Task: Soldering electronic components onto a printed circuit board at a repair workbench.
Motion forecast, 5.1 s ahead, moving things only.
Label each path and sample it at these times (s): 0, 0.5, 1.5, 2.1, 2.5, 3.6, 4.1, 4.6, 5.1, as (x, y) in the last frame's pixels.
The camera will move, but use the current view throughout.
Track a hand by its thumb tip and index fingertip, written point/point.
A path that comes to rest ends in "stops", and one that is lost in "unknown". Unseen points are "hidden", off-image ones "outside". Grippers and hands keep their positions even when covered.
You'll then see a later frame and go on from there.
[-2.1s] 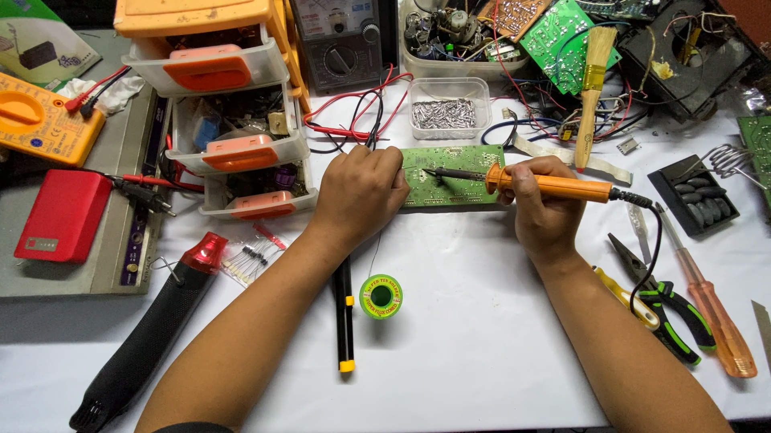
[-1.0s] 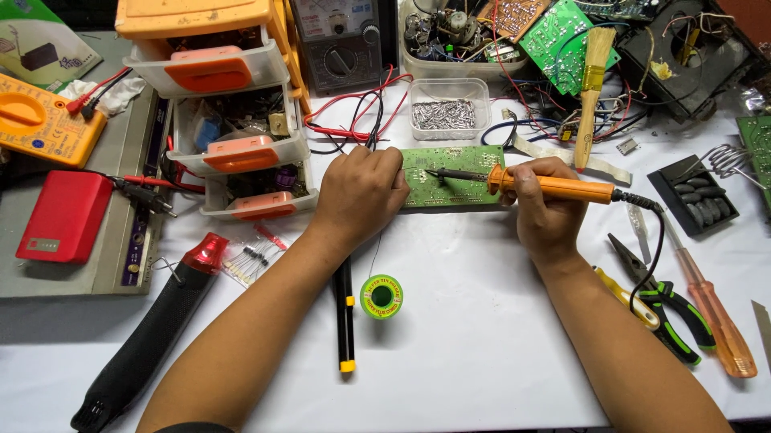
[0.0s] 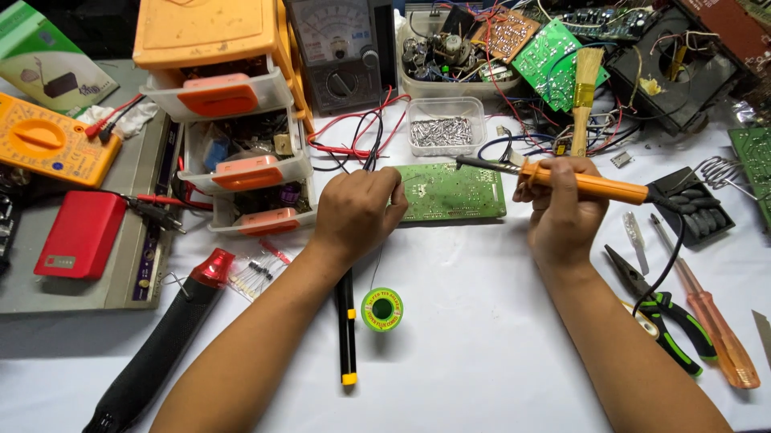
orange soldering iron: (564, 179) (581, 168) (553, 180) (547, 184) (542, 184) (550, 182) (582, 166) (552, 202) (549, 208)
thin silver solder wire: (379, 260) (381, 258) (380, 252) (384, 255) (383, 256) (378, 261) (368, 265) (363, 276) (362, 275)
left hand: (395, 185)/(392, 189) (397, 187)/(393, 188) (398, 187)/(392, 189) (400, 189)/(394, 192) (396, 189)/(390, 195) (412, 195)/(409, 193) (393, 201)/(392, 200) (389, 200)/(384, 201) (398, 205)/(397, 204)
right hand: (562, 163)/(544, 167) (571, 156)/(566, 146) (547, 166)/(534, 168) (538, 171)/(529, 173) (534, 171)/(524, 172) (544, 165)/(530, 170) (588, 147)/(568, 152) (548, 184)/(534, 190) (543, 193)/(530, 198)

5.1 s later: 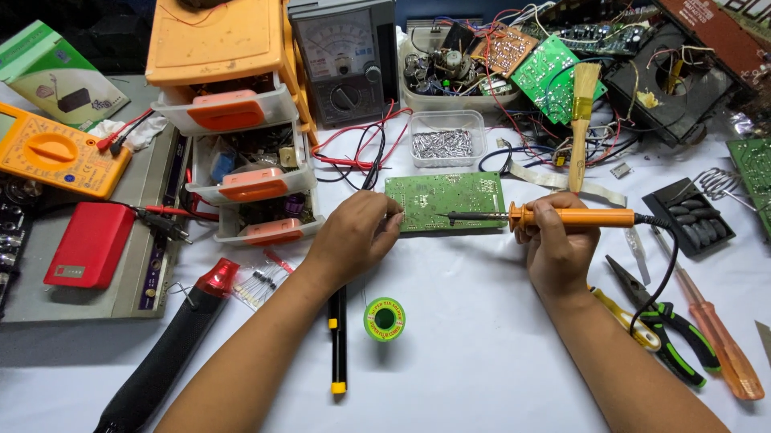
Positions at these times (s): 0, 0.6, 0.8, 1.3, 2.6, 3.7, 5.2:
orange soldering iron: (548, 218) (547, 214) (546, 212) (528, 224) (524, 227) (524, 234) (524, 234)
right hand: (542, 202)/(529, 207) (541, 200)/(531, 207) (541, 194)/(530, 203) (520, 210)/(511, 216) (516, 213)/(506, 220) (513, 222)/(509, 226) (514, 220)/(510, 225)

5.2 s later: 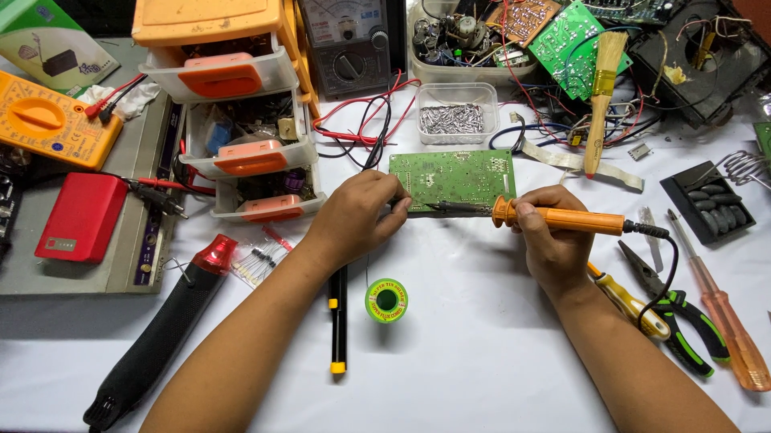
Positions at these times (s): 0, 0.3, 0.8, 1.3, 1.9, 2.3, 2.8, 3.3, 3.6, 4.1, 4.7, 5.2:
orange soldering iron: (535, 216) (535, 216) (536, 217) (535, 217) (534, 221) (530, 230) (529, 232) (531, 230) (533, 231) (532, 231) (537, 228) (578, 196)
right hand: (526, 202)/(520, 207) (525, 204)/(520, 208) (526, 205)/(520, 208) (526, 205)/(519, 209) (524, 208)/(519, 212) (518, 216)/(515, 220) (516, 218)/(515, 222) (519, 217)/(517, 222) (520, 216)/(517, 222) (520, 217)/(516, 222) (524, 216)/(521, 222) (576, 181)/(564, 185)

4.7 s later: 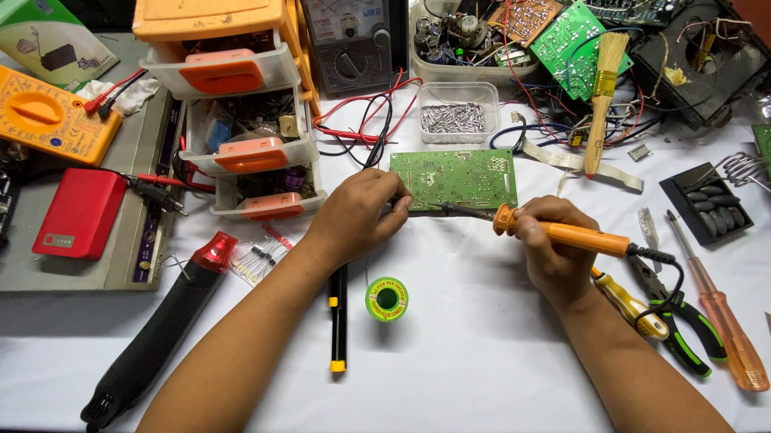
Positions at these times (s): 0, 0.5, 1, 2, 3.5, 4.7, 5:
orange soldering iron: (538, 229) (580, 197) (565, 173) (537, 187) stops
thin silver solder wire: (366, 266) (368, 263) (386, 244) (380, 246) stops
left hand: (407, 197)/(403, 199) (407, 194)/(405, 195) (413, 167)/(410, 166) (407, 179)/(404, 179) stops
right hand: (526, 216)/(522, 222) (578, 182)/(565, 185) (561, 155)/(551, 161) (529, 172)/(521, 176) stops

